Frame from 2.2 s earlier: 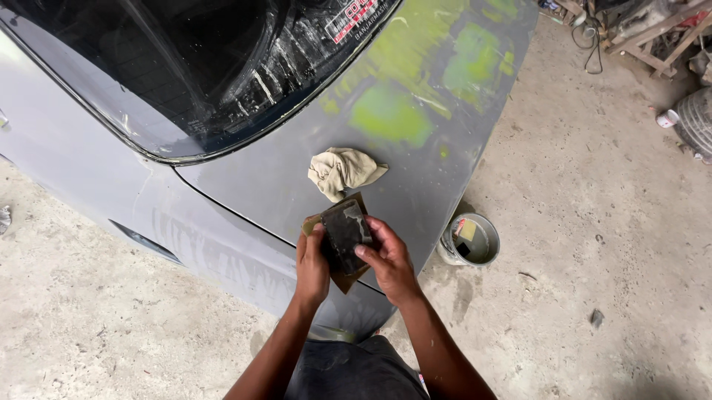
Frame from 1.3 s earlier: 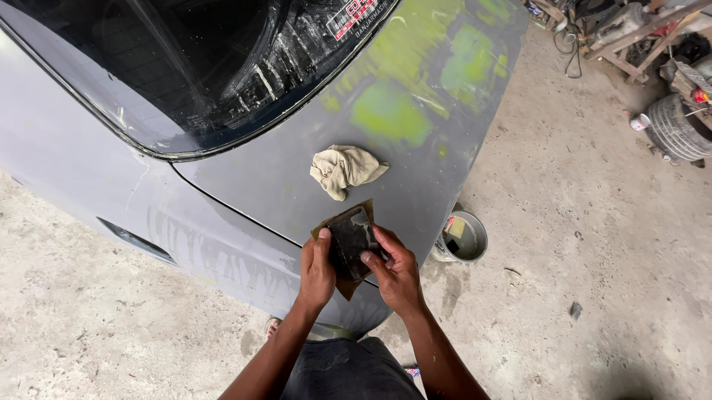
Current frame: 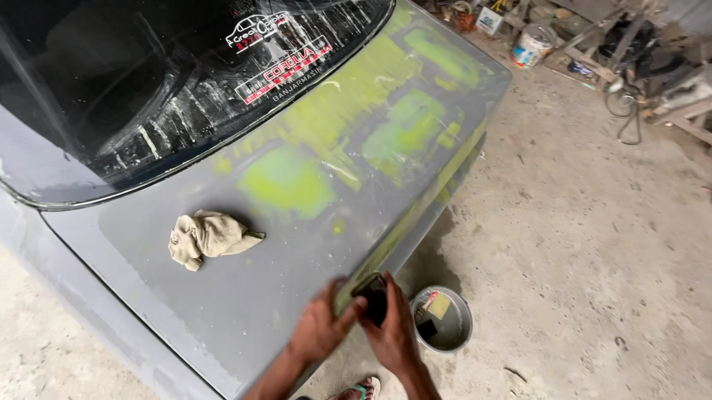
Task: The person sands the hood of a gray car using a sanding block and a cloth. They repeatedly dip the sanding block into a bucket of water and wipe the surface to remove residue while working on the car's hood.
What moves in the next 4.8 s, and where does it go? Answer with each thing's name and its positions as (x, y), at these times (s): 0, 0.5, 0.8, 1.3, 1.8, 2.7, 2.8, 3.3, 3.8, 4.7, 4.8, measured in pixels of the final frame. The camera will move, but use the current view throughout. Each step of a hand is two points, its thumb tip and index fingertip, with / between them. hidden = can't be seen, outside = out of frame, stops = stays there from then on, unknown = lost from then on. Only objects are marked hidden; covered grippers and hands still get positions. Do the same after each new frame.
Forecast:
black sanding block with sandpaper: (372, 300) (476, 323) (470, 256) (488, 276) (425, 308) (461, 295) (465, 294) (484, 287) (456, 295) (460, 245) (463, 240)
crumpled beige cloth: (210, 238) (268, 222) (268, 252) (268, 300) (374, 362) (388, 383) (336, 346) (347, 172) stops
left hand: (352, 302)/(339, 285) (281, 227)/(274, 218) (423, 206)/(426, 199) (284, 304)/(267, 306) (378, 349)/(370, 355) (381, 335)/(374, 332) (347, 330)/(355, 335) (395, 221)/(353, 190) (371, 266)/(347, 228) (386, 251)/(358, 213) (385, 254)/(356, 218)
right hand: (363, 316)/(390, 282) (464, 323)/(484, 311) (461, 256)/(476, 240) (482, 269)/(482, 263) (409, 302)/(412, 309) unknown

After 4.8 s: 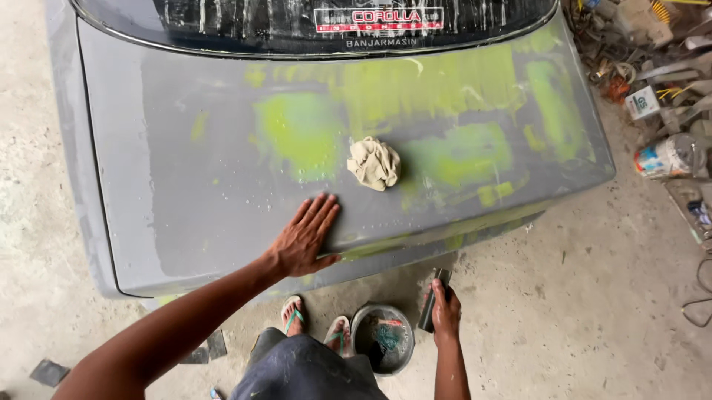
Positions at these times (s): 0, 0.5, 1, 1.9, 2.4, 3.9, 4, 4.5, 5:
black sanding block with sandpaper: (434, 300) (435, 331) (380, 240) (300, 135) (316, 157) (340, 141) (349, 167) (361, 142) (354, 84)
crumpled beige cloth: (374, 163) (374, 163) (379, 154) (166, 160) stops
left hand: (343, 263)/(339, 211) (343, 263)/(330, 212) (381, 166)/(381, 150) (177, 170)/(154, 156) (172, 169)/(151, 149) (168, 146)/(146, 142) (175, 159)/(151, 144) stops
right hand: (439, 287)/(431, 294) (440, 317)/(430, 321) (372, 257)/(387, 222) (285, 160)/(285, 139) (303, 179)/(301, 158) (329, 157)/(333, 143) (337, 189)/(338, 166) (351, 157)/(355, 144) (336, 94)/(345, 82)

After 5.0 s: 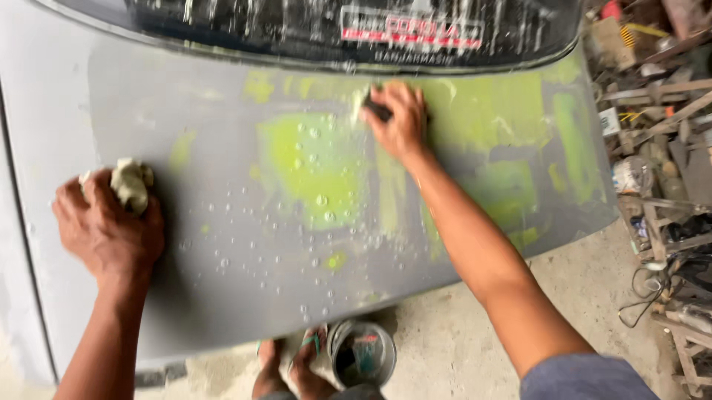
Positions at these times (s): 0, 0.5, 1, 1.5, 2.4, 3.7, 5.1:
black sanding block with sandpaper: (384, 108) (360, 126) (331, 177) (319, 245) (261, 239) (286, 235) (317, 165)
left hand: (144, 191)/(109, 181) (142, 184)/(111, 183) (137, 196)/(107, 184) (131, 201)/(97, 183) (149, 200)/(108, 187) (148, 202)/(107, 192) (129, 202)/(100, 185)
right hand: (361, 117)/(373, 103) (342, 136)/(345, 111) (315, 191)/(313, 170) (303, 273)/(297, 244) (243, 267)/(238, 241) (279, 260)/(273, 234) (299, 184)/(301, 155)

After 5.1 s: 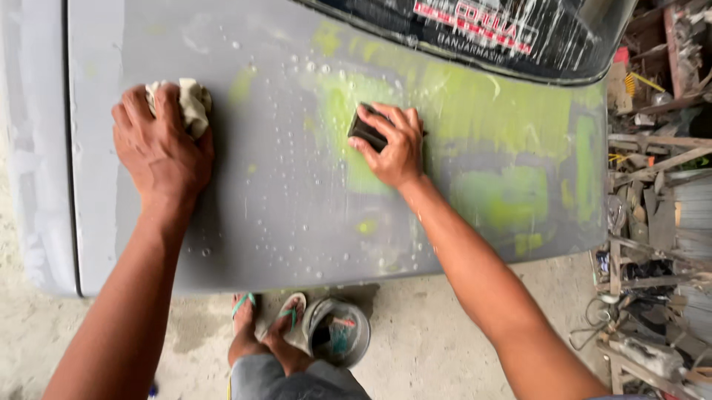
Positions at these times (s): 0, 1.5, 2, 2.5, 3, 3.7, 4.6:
black sanding block with sandpaper: (375, 130) (409, 188) (415, 133) (398, 68) (379, 92) (353, 69) (323, 55)
right hand: (352, 145)/(361, 116) (386, 210)/(391, 184) (393, 152)/(398, 127) (372, 84)/(383, 56) (356, 111)/(361, 82) (331, 95)/(335, 67) (299, 81)/(304, 48)

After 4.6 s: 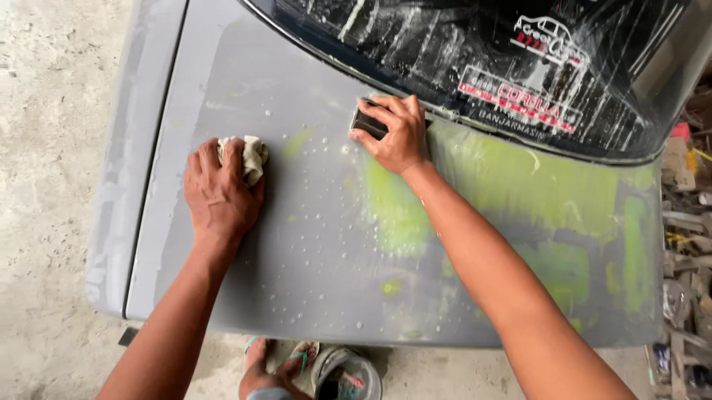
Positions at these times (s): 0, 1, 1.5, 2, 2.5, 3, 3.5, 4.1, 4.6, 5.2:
black sanding block with sandpaper: (376, 121) (354, 199) (343, 158) (363, 120) (376, 164) (375, 235) (376, 264) (406, 178) (412, 166) (384, 275)
right hand: (350, 141)/(360, 114) (331, 228)/(332, 197) (322, 177)/(327, 153) (338, 139)/(348, 114) (355, 177)/(363, 159) (354, 250)/(362, 232) (351, 291)/(356, 259) (383, 191)/(391, 171) (388, 177)/(402, 157) (357, 303)/(362, 272)

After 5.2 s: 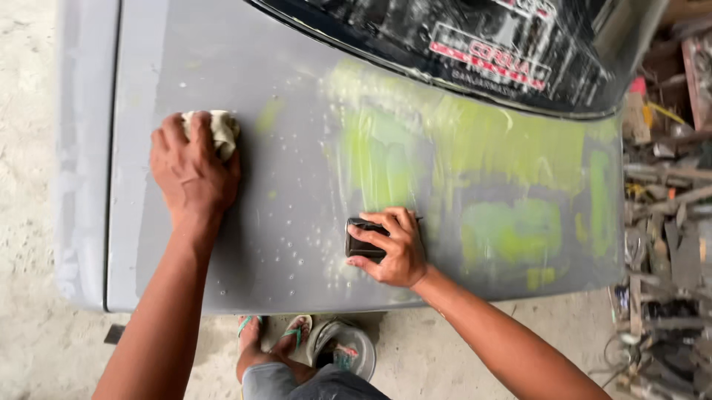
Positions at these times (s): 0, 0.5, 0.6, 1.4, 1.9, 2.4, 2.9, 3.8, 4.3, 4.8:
black sanding block with sandpaper: (372, 239) (333, 222) (300, 152) (374, 187) (403, 130) (412, 138) (412, 176) (401, 154) (389, 123) (382, 98)
crumpled beige cloth: (217, 133) (218, 128) (219, 133) (222, 132) (220, 127) (226, 122) (227, 125) (218, 134) stops
left hand: (233, 150)/(207, 129) (237, 148)/(208, 126) (234, 148)/(208, 129) (238, 142)/(211, 128) (232, 142)/(211, 120) (237, 126)/(215, 115) (239, 131)/(217, 120) (233, 152)/(209, 128) stops
right hand: (346, 268)/(350, 237) (313, 249)/(310, 226) (279, 179)/(279, 152) (356, 208)/(355, 189) (378, 145)/(389, 118) (387, 151)/(398, 126) (393, 185)/(396, 170) (378, 178)/(382, 147) (367, 143)/(370, 117) (357, 122)/(364, 93)

